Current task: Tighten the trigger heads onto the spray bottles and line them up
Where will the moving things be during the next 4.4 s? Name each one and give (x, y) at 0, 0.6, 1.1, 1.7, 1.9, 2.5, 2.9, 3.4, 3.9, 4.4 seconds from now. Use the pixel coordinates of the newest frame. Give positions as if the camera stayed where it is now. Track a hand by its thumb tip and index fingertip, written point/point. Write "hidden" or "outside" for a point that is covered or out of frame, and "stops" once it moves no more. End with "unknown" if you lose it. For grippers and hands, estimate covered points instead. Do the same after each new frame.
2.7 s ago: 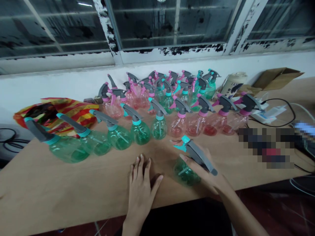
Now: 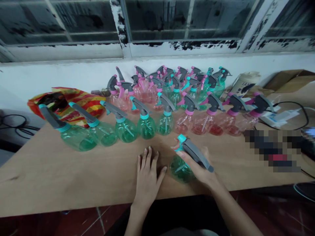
green spray bottle with grey and teal trigger: (184, 164) (183, 162) (182, 161) (183, 161) (183, 162) (181, 161) (181, 162) (181, 162) (173, 161) (163, 166)
right hand: (177, 153)/(173, 150) (177, 154)/(177, 133) (175, 152)/(170, 142) (173, 153)/(170, 140) (173, 154)/(171, 140) (172, 151)/(167, 143) (171, 152)/(168, 145) (171, 153)/(171, 134) (166, 152)/(161, 142) (158, 158)/(154, 148)

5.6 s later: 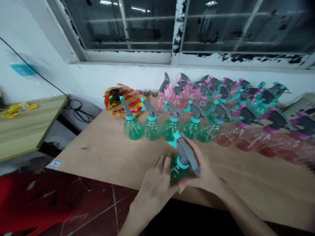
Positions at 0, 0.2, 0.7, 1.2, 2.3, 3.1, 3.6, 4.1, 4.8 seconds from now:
green spray bottle with grey and teal trigger: (181, 167) (151, 162) (110, 147) (107, 130) (118, 118) stops
green spray bottle with grey and teal trigger: (132, 125) (132, 125) (132, 125) (132, 127) (225, 171) (242, 173) (239, 170) stops
left hand: (186, 179)/(179, 162) (157, 174)/(150, 154) (118, 156)/(111, 143) (112, 138)/(108, 128) (191, 172)/(186, 150) (220, 199)/(209, 156) (201, 171)/(201, 151) (197, 166)/(198, 151) (198, 165)/(197, 152)
right hand: (178, 188)/(183, 136) (169, 181)/(167, 134) (130, 133)/(137, 120) (125, 126)/(130, 119) (227, 177)/(231, 168) (234, 162)/(232, 147) (235, 158)/(235, 151) (231, 158)/(231, 148) (233, 159)/(231, 143)

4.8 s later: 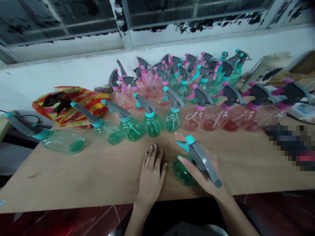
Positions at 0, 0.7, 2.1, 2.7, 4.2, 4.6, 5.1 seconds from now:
green spray bottle with grey and teal trigger: (188, 167) (183, 167) (176, 163) (178, 165) (178, 165) stops
right hand: (181, 159)/(178, 142) (178, 157)/(176, 155) (172, 154)/(170, 148) (170, 160)/(167, 144) (169, 160)/(169, 142) (173, 154)/(168, 144) (167, 157)/(169, 147)

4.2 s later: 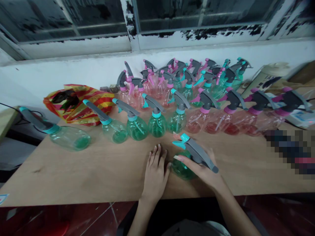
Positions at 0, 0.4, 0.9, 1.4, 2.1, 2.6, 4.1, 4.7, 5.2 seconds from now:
green spray bottle with grey and teal trigger: (186, 162) (185, 162) (185, 163) (143, 166) (94, 169) (84, 148) (88, 134) stops
green spray bottle with grey and teal trigger: (113, 128) (113, 128) (113, 128) (113, 128) (113, 128) (115, 132) (175, 166) (190, 164) (191, 164)
left hand: (167, 163)/(166, 150) (168, 164)/(167, 151) (167, 164)/(167, 151) (170, 178)/(167, 155) (100, 174)/(94, 163) (92, 152)/(80, 144) (179, 180)/(170, 156) (173, 170)/(169, 152) (165, 166)/(164, 153)
right hand: (175, 158)/(175, 140) (179, 152)/(174, 142) (173, 155)/(175, 145) unknown

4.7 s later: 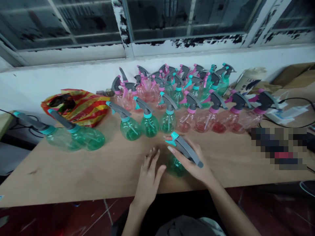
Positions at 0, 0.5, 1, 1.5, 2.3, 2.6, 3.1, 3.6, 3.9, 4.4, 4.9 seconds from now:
green spray bottle with grey and teal trigger: (177, 160) (178, 159) (178, 161) (178, 160) (177, 161) (177, 161) (178, 161) (177, 161) (177, 161) (172, 167) (172, 167)
left hand: (163, 167)/(160, 151) (157, 165)/(156, 152) stops
right hand: (171, 149)/(167, 139) (172, 150)/(167, 141) (170, 148)/(170, 148) (171, 152)/(168, 139) (172, 150)/(166, 142) (168, 151)/(169, 150) (170, 152)/(167, 143) (171, 152)/(166, 140) (169, 151)/(166, 143) (163, 158)/(159, 148) (165, 158)/(159, 147)

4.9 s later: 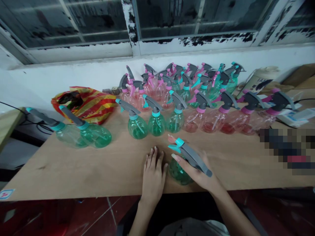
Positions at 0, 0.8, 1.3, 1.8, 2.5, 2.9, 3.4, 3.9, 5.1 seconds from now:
green spray bottle with grey and teal trigger: (182, 166) (181, 164) (183, 162) (184, 159) (186, 160) (186, 160) (184, 160) (163, 160) (113, 134)
left hand: (164, 164)/(163, 152) (164, 164)/(163, 152) (165, 164)/(163, 152) (164, 164)/(163, 151) (165, 164)/(163, 151) (165, 164)/(163, 152) (165, 164)/(164, 152) (157, 171)/(153, 156) (120, 140)/(98, 131)
right hand: (175, 156)/(170, 145) (174, 155)/(170, 142) (180, 153)/(172, 145) (175, 152)/(173, 145) (179, 152)/(175, 140) (179, 153)/(175, 144) (176, 151)/(171, 142) (150, 152)/(148, 141) (132, 132)/(145, 118)

